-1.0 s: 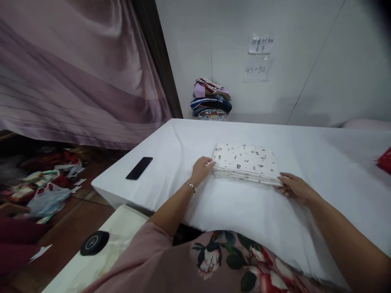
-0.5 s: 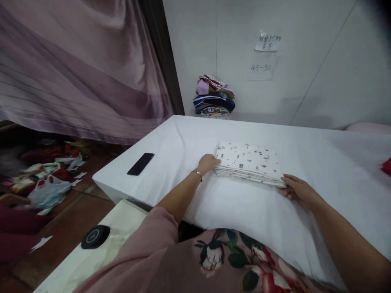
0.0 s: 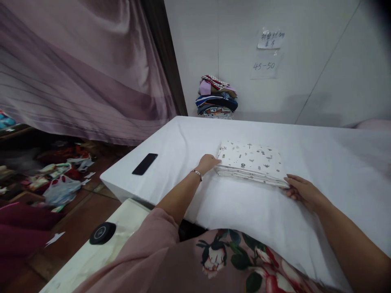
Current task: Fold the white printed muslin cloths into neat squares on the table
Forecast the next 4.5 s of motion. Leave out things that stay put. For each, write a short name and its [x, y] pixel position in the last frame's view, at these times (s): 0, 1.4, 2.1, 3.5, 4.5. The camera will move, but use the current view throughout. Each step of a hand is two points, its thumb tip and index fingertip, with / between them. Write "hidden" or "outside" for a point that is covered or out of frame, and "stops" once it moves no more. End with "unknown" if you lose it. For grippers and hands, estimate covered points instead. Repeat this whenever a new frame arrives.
left hand: [221, 162]/[216, 164] [224, 165]/[219, 167] [222, 166]/[231, 167] [226, 169]/[227, 170] [226, 169]/[230, 171]
right hand: [283, 180]/[283, 177] [286, 176]/[288, 170] [254, 171]/[251, 173] [259, 174]/[254, 172] [288, 180]/[283, 175]

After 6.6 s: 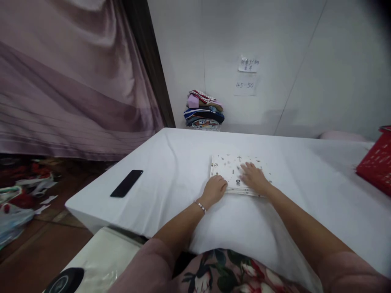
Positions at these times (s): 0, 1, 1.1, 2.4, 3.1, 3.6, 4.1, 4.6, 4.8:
left hand: [226, 184]/[227, 188] [218, 167]/[214, 170] [218, 167]/[214, 169] [218, 166]/[214, 167] [218, 176]/[211, 181] [211, 180]/[209, 184] [212, 187]/[210, 189] [214, 187]/[210, 184] [213, 187]/[210, 183]
right hand: [241, 175]/[240, 167] [241, 180]/[240, 173] [241, 180]/[240, 172] [241, 180]/[240, 172] [237, 178]/[236, 173] [216, 182]/[215, 183] [216, 186]/[215, 184] [216, 186]/[213, 186] [215, 191]/[212, 187]

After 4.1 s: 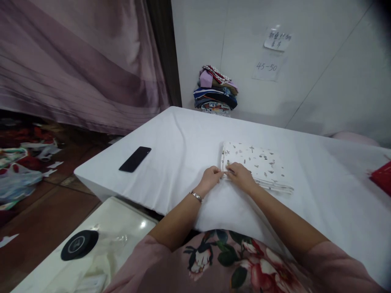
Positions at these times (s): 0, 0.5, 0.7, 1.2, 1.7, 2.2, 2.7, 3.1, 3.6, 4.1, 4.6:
left hand: [223, 173]/[221, 175] [225, 173]/[220, 170] [223, 174]/[221, 169] [227, 174]/[221, 177] [224, 176]/[221, 173] [223, 173]/[222, 167] [228, 179]/[222, 182] [227, 174]/[224, 177] [226, 168]/[221, 168] [228, 165]/[222, 160] [224, 168]/[218, 163]
right hand: [226, 172]/[225, 171] [227, 173]/[224, 172] [225, 177]/[222, 173] [231, 169]/[230, 169] [229, 175]/[225, 174] [227, 174]/[227, 174] [231, 172]/[229, 171] [231, 172]/[229, 172] [228, 176]/[223, 173] [281, 186]/[279, 175] [287, 178]/[288, 186]

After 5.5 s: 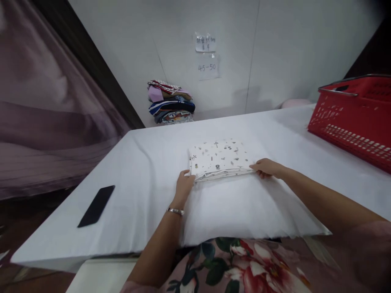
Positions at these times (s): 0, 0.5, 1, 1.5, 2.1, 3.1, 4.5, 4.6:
left hand: [195, 175]/[190, 170] [195, 176]/[191, 170] [195, 176]/[191, 171] [196, 180]/[206, 173] [204, 176]/[204, 175] [201, 178]/[205, 176] [199, 160]/[192, 159] [199, 160]/[192, 159]
right hand: [248, 167]/[257, 170] [250, 162]/[251, 160] [236, 170]/[230, 168] [231, 168]/[227, 169] [236, 169]/[230, 167] [254, 166]/[249, 163] [235, 148]/[241, 141] [235, 149]/[242, 140]

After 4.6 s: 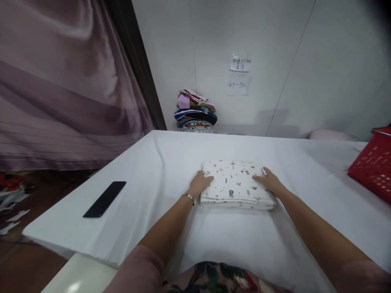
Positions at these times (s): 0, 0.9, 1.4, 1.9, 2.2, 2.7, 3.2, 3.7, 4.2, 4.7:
folded white printed muslin cloth: [235, 183] [233, 167] [234, 177] [230, 177] [230, 176] [232, 176] [233, 179] stops
left hand: [213, 178]/[205, 175] [212, 173]/[202, 162] [222, 184]/[220, 171] [261, 200]/[261, 192] [260, 199]/[261, 194] [257, 198]/[261, 197] [256, 203]/[261, 200] [237, 198]/[243, 195] [211, 192]/[217, 188] [194, 184]/[200, 180]
right hand: [254, 176]/[262, 168] [256, 173]/[264, 167] [266, 188]/[267, 185] [265, 201]/[267, 185] [262, 198]/[265, 185] [264, 204]/[266, 187] [263, 200]/[266, 188] [263, 203]/[266, 189] stops

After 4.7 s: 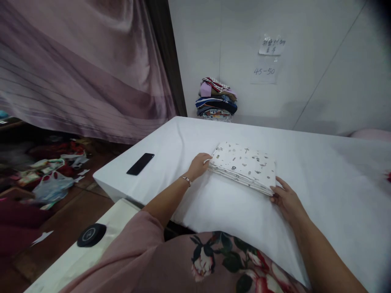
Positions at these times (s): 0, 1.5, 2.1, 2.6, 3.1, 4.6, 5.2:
folded white printed muslin cloth: [244, 164] [244, 165] [243, 162] [240, 160] [242, 161] [253, 187] [250, 190]
left hand: [208, 162]/[213, 159] [206, 172]/[213, 168] [218, 177]/[213, 169] [213, 172]/[215, 168] [219, 172]/[217, 166] [227, 153]/[224, 153] [228, 155]/[226, 153]
right hand: [270, 187]/[274, 177] [269, 187]/[274, 177] [274, 175]/[273, 167] [275, 172]/[274, 167] [281, 169]/[278, 164] [283, 164]/[286, 169] [276, 168]/[279, 163]

